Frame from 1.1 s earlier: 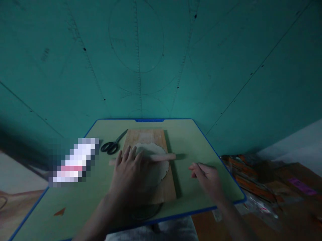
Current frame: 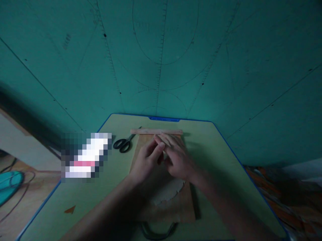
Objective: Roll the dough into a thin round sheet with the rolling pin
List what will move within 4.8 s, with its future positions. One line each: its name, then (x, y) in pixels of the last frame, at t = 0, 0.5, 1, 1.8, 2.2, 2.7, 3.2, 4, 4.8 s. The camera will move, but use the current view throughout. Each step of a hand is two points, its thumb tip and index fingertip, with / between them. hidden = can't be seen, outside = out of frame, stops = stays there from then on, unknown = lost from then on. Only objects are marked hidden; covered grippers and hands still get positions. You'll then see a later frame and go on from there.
wooden rolling pin: (156, 132) (157, 126) (165, 121) (163, 140) (165, 138) stops
left hand: (165, 143)/(165, 150) (149, 132)/(150, 141) (146, 137)/(146, 136) (144, 141)/(148, 139) (148, 147)/(152, 147) (141, 148)/(149, 148) (139, 151)/(147, 148) stops
right hand: (165, 155)/(154, 133) (165, 127)/(164, 127) (175, 129)/(173, 127) (176, 144)/(173, 142) stops

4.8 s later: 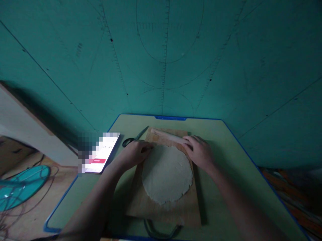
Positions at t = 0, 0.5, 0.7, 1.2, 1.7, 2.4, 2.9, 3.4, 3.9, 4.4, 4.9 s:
wooden rolling pin: (172, 137) (172, 138) (172, 137) (172, 137) (171, 138) (169, 139) (165, 142) stops
right hand: (185, 143)/(181, 140) (184, 143)/(181, 140) (184, 143)/(181, 140) (184, 143)/(181, 140) (184, 143)/(181, 140) (180, 146)/(177, 142) (175, 148)/(173, 147) stops

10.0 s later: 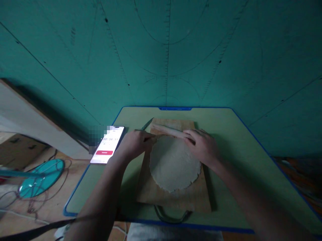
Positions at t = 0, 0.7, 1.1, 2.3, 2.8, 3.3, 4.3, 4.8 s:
left hand: (150, 139)/(153, 140) (152, 141)/(155, 142) (151, 142)/(156, 142) (151, 143)/(154, 142) (153, 140)/(154, 141) (151, 132)/(151, 133) (150, 130)/(151, 130) (150, 129)/(150, 127)

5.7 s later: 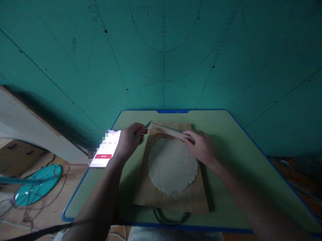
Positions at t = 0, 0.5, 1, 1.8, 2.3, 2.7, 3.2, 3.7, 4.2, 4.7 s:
wooden rolling pin: (173, 133) (177, 130) (177, 130) (184, 124) (191, 119) (189, 123) stops
left hand: (143, 129)/(145, 129) (144, 128)/(145, 128) (143, 127)/(143, 134) (143, 125)/(143, 120) (147, 144)/(154, 144) (152, 145)/(154, 149) (148, 131)/(145, 136) (153, 141)/(145, 151) (151, 139)/(145, 149) (154, 142)/(146, 151)
right hand: (184, 138)/(182, 134) (187, 135)/(185, 133) (187, 135)/(185, 133) (194, 130)/(192, 128) (200, 127)/(199, 125) (197, 129)/(196, 128) stops

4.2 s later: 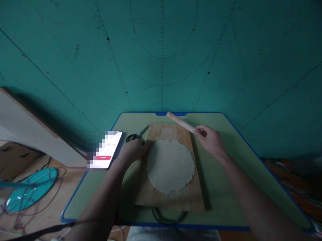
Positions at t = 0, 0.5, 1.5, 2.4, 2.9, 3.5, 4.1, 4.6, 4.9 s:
wooden rolling pin: (186, 125) (186, 126) (185, 127) (189, 124) (176, 130) (181, 125) stops
left hand: (150, 141)/(144, 151) (153, 144)/(145, 153) (154, 141)/(144, 152) (143, 128)/(145, 128) (147, 134)/(151, 131) (158, 158)/(159, 148) (142, 144)/(144, 137) (132, 130)/(140, 132) (126, 130)/(139, 134)
right hand: (194, 131)/(193, 130) (194, 131)/(193, 130) (193, 132)/(192, 131) (197, 129)/(195, 128) (187, 136)/(184, 132) (193, 132)/(190, 129) stops

